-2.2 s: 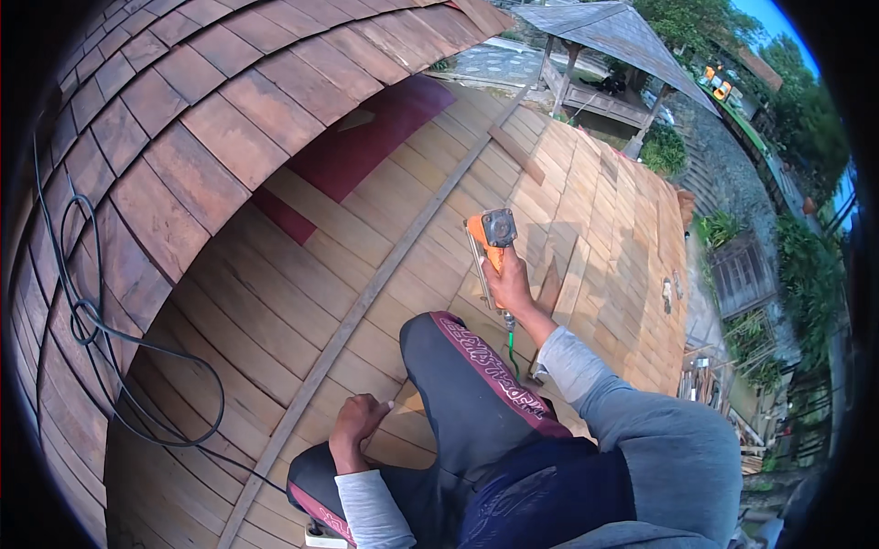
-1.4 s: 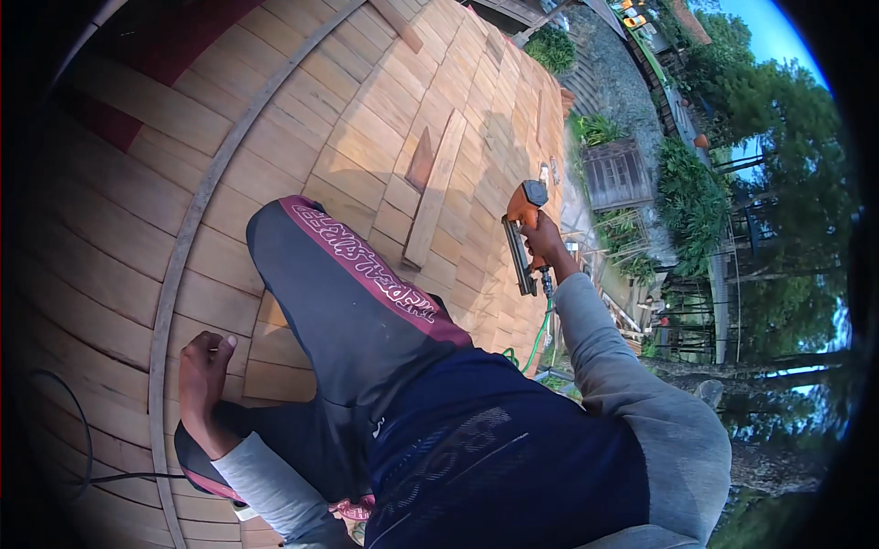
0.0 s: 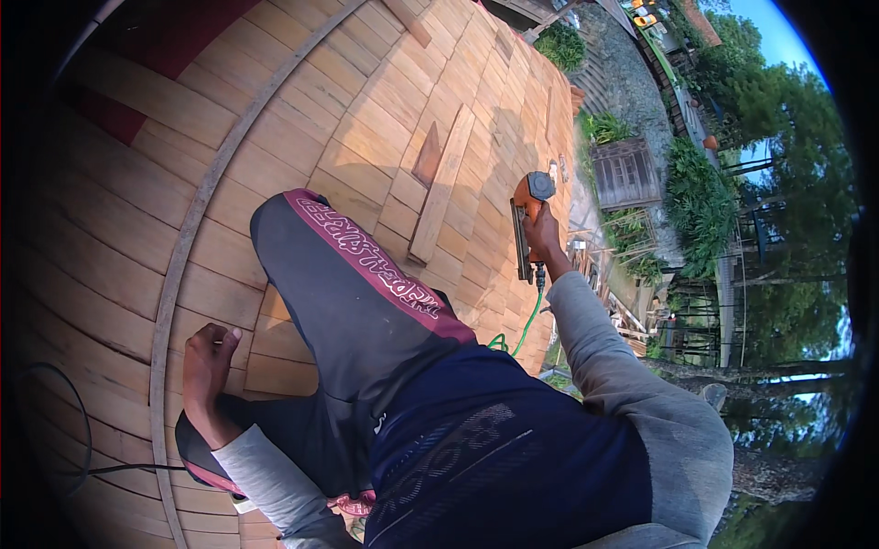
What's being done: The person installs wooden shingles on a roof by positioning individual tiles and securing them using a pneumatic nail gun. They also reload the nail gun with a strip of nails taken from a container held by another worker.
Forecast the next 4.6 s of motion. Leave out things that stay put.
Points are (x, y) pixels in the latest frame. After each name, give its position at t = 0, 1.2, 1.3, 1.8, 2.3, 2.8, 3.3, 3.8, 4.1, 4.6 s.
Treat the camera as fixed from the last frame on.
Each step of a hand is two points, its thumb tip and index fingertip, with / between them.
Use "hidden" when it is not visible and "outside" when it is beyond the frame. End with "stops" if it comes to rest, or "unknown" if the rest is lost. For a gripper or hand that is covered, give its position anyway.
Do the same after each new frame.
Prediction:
orange pneumatic nail gun: (530, 217) (429, 156) (432, 149) (461, 147) (479, 195) (503, 208) (503, 191) (424, 218) (397, 208) (380, 136)
green coiled air hose: (514, 346) (466, 310) (463, 310) (482, 305) (464, 316) (481, 328) (478, 320) (470, 330) (455, 310) (433, 278)
left hand: (237, 330)/(227, 332) (405, 257)/(360, 225) (407, 248)/(369, 229) (379, 286)/(344, 266) (170, 368)/(154, 352) (179, 327)/(167, 307) (176, 349)/(169, 333) (175, 359)/(172, 353) stops
right hand: (525, 216)/(536, 204) (429, 158)/(429, 142) (434, 154)/(437, 134) (449, 150)/(460, 129) (475, 188)/(475, 176) (514, 200)/(504, 192) (511, 184)/(505, 173) (419, 224)/(428, 206) (391, 215)/(399, 194) (380, 150)/(388, 129)

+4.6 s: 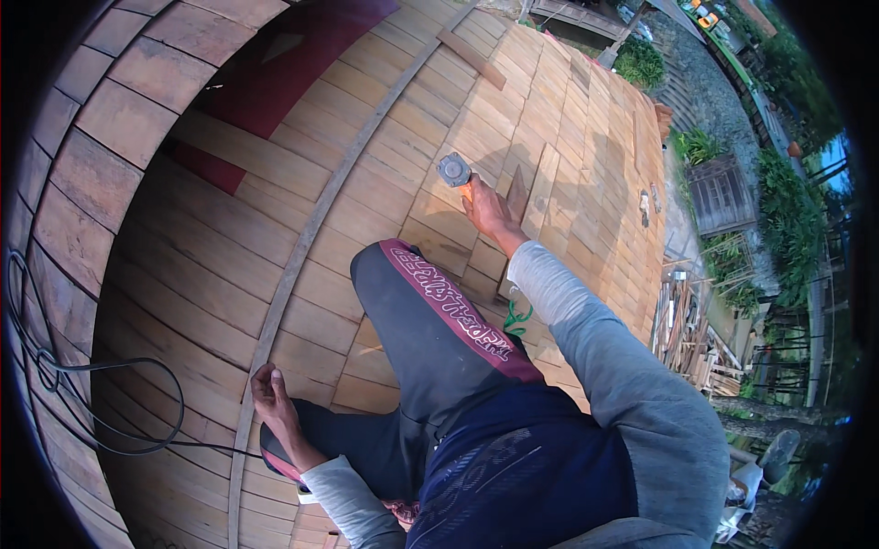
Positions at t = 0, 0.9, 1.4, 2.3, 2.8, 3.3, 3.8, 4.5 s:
orange pneumatic nail gun: (464, 185) (560, 313) (596, 299) (490, 228) (523, 252) (575, 276) (667, 412) (720, 394)
green coiled air hose: (515, 318) (588, 410) (565, 385) (522, 332) (549, 350) (578, 361) (625, 492) (670, 473)
left hand: (274, 370)/(270, 366) (287, 369)/(283, 364) (283, 367)/(280, 363) (259, 375)/(266, 375) (287, 344)/(248, 309) (286, 369)/(254, 318) (283, 377)/(250, 318) (292, 361)/(274, 342)
right hand: (465, 198)/(471, 178) (556, 320)/(557, 298) (591, 292)/(600, 283) (484, 231)/(484, 214) (513, 257)/(519, 237) (566, 283)/(579, 271) (660, 427)/(673, 413) (713, 415)/(718, 407)

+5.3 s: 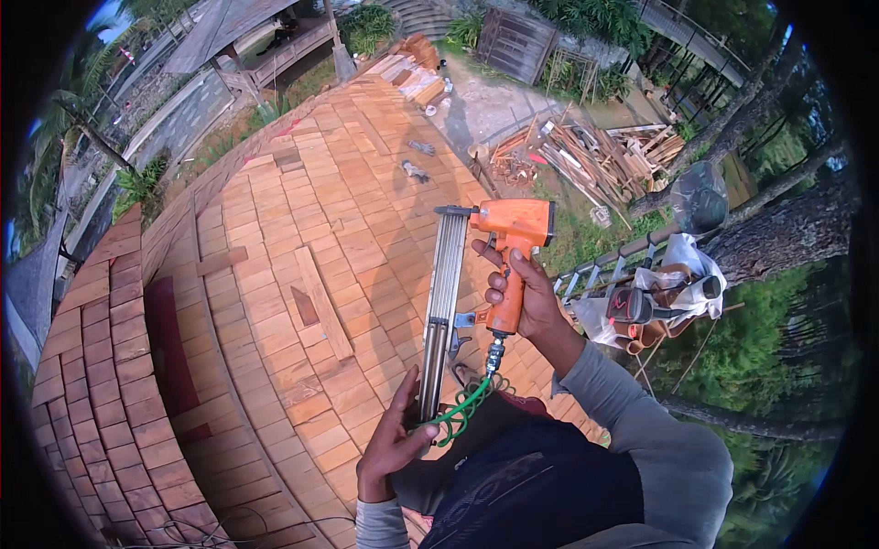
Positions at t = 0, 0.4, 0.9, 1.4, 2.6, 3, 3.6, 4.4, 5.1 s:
orange pneumatic nail gun: (488, 261) (535, 292) (538, 325) (531, 344) (598, 323) (592, 319) (544, 311) (481, 377) (555, 342)
green coiled air hose: (460, 412) (491, 407) (517, 379) (512, 381) (528, 359) (535, 361) (516, 391) (577, 394) (596, 392)
left hand: (440, 428)/(411, 368) (457, 429)/(454, 387) (514, 377)/(511, 365) (524, 357)/(520, 354) (505, 348)/(510, 336) (521, 374)/(517, 349) (488, 408)/(471, 401) (454, 397)/(456, 397) (571, 361)/(540, 347)
right hand: (516, 249)/(499, 233) (557, 276)/(546, 271) (568, 306)/(553, 307) (558, 330)/(539, 331) (617, 319)/(609, 319) (620, 319)/(605, 318) (559, 302)/(545, 307) (508, 379)/(492, 377) (610, 353)/(603, 355)

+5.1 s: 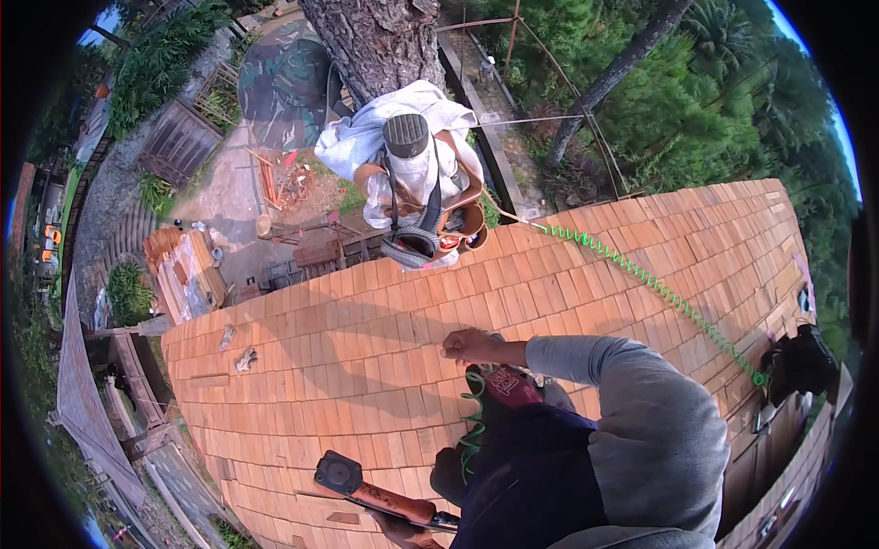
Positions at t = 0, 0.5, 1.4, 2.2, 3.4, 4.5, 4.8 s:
orange pneumatic nail gun: (371, 497) (400, 490) (409, 484) (413, 475) (430, 474) (438, 471) (434, 467)
green coiled air hose: (474, 419) (479, 408) (495, 412) (494, 430) (500, 409) stops
left hand: (388, 514)/(379, 491) (371, 510)/(388, 486) (390, 457)/(409, 447) (386, 456)/(405, 451) (406, 475)/(428, 470) (416, 475)/(439, 472) (413, 470)/(436, 469)
right hand: (440, 354)/(444, 351) (490, 267)/(490, 266) (446, 233)/(442, 231) (445, 235)/(444, 233) (456, 223)/(460, 227) (446, 227)/(446, 225) (443, 226)/(445, 226)

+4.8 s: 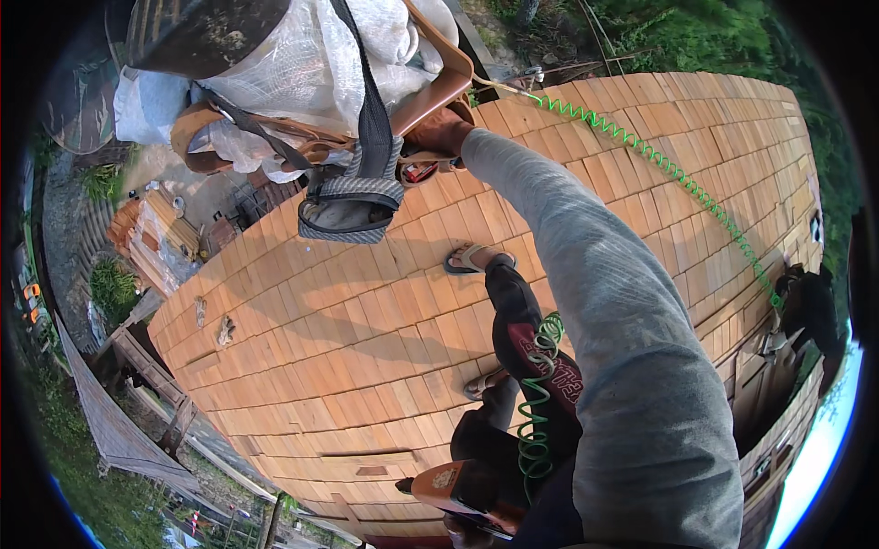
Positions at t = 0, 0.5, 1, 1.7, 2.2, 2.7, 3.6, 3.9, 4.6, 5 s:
orange pneumatic nail gun: (460, 494) (462, 487) (466, 489) (406, 502) outside (373, 546) (380, 534) (374, 539) outside (368, 541)
green coiled air hose: (534, 405) (531, 400) (531, 404) (491, 461) outside (481, 544) (485, 536) (482, 539) (484, 546) (481, 538)
silver strip of nails: hidden (439, 131) (445, 130) (312, 421) outside outside outside outside outside outside
left hand: (437, 507)/(462, 493) (438, 505)/(464, 493) (443, 511)/(469, 499) (407, 535)/(436, 527) outside/(404, 547) outside/(404, 538) (419, 546)/(409, 535) outside/(405, 537) outside/(407, 542) outside/(401, 534)
right hand: (410, 129)/(412, 128) (438, 126)/(433, 122) (446, 123)/(443, 118) (297, 424)/(275, 401) outside outside outside outside outside outside

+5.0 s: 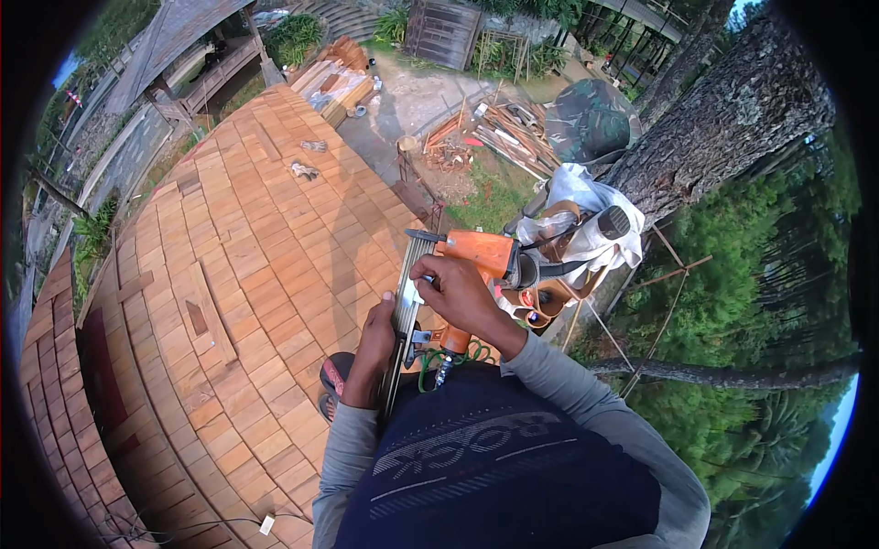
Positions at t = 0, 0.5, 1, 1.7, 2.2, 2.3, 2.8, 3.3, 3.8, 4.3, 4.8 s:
left hand: (385, 290)/(411, 306) (381, 283)/(407, 301) (392, 278)/(414, 297) (393, 285)/(417, 302) (395, 296)/(414, 308) (400, 299)/(416, 308) (403, 303)/(417, 312) (402, 304)/(412, 312) (409, 306)/(416, 311) (403, 320)/(414, 311) (401, 320)/(412, 307)
right hand: (418, 281)/(418, 275) (412, 282)/(412, 278) (417, 277)/(419, 271) (415, 288)/(419, 284) (414, 291)/(417, 281) (415, 291)/(418, 278) (416, 293)/(421, 276) (426, 272)/(419, 260) (433, 269)/(427, 264) (424, 281)/(419, 277) (421, 283)/(420, 283)

